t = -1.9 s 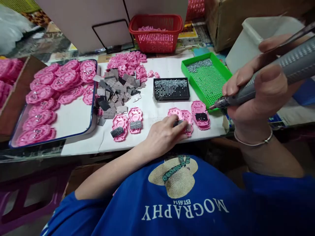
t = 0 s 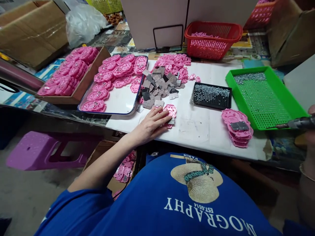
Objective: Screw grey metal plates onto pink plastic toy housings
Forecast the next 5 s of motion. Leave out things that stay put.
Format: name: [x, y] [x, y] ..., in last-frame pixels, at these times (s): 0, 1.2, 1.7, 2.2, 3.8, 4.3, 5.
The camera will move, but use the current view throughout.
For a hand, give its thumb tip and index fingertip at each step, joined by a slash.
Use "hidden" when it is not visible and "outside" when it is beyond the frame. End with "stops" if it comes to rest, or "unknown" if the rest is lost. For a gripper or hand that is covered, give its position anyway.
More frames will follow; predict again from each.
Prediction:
grey electric screwdriver: hidden hidden hidden outside hidden hidden [279, 95]
pink housing with grey plate: [170, 115] [205, 121] stops
pink housing with black plate: [156, 112] [190, 116] [188, 116] stops
left hand: [168, 130]/[173, 117] [201, 131]/[206, 130] [200, 129]/[206, 128] [202, 131]/[205, 128] [202, 132]/[207, 131] [203, 133]/[206, 132] [206, 134]/[204, 133]

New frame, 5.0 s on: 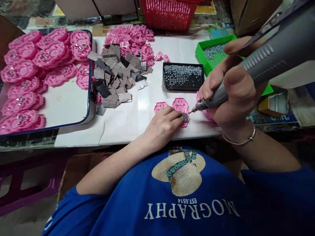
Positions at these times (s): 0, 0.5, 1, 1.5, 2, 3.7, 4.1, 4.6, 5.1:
grey electric screwdriver: [261, 62] [252, 63] [259, 57] outside outside [235, 89] [230, 88] [228, 85] [232, 84]
pink housing with grey plate: [181, 111] [181, 111] [182, 111] [185, 109] [188, 108] [183, 111] stops
left hand: [184, 123]/[183, 122] [185, 123]/[183, 122] [184, 123]/[184, 121] [186, 120]/[187, 119] [185, 120]/[190, 117] [178, 117]/[182, 115] [179, 117]/[183, 117] [177, 116]/[182, 113] [178, 116]/[182, 114]
right hand: [231, 70]/[230, 49] [217, 74]/[217, 56] [209, 79]/[212, 69] outside [314, 33]/outside [234, 74]/[232, 59] [221, 76]/[222, 57] [212, 87]/[214, 68] [199, 100]/[208, 85]

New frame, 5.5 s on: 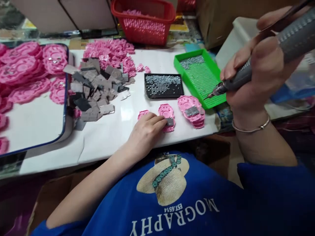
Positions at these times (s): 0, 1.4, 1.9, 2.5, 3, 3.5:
grey electric screwdriver: [276, 51] hidden [207, 90] [196, 90] [190, 93] [199, 80]
pink housing with grey plate: [167, 117] [170, 116] [168, 117] [167, 116] [167, 116] [173, 120]
left hand: [166, 125]/[168, 123] [172, 142]/[177, 135] [176, 147]/[175, 134] [174, 145]/[175, 132] [175, 145]/[175, 132] [178, 146]/[174, 131]

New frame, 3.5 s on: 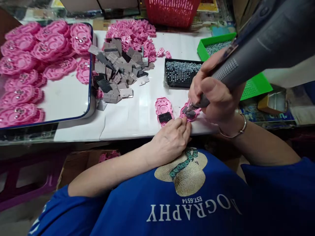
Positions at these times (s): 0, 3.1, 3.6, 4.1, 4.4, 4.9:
grey electric screwdriver: [249, 56] hidden hidden [255, 73] [238, 71] [232, 72]
left hand: [193, 137]/[190, 122] [192, 126]/[193, 123] [190, 127]/[188, 128] [187, 131]/[194, 123] stops

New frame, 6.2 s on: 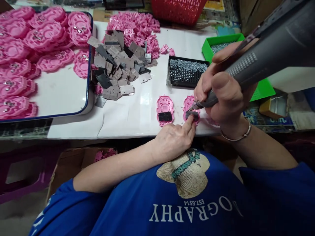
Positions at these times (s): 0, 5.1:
pink housing with grey plate: [191, 109] [197, 102]
pink housing with black plate: [165, 110] [188, 110]
left hand: [187, 132]/[195, 122] [177, 123]/[182, 121]

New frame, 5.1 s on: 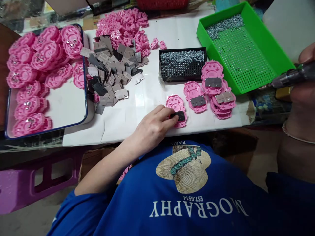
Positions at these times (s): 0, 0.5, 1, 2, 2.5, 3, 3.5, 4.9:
grey electric screwdriver: hidden hidden outside hidden outside [228, 72] [221, 72] hidden

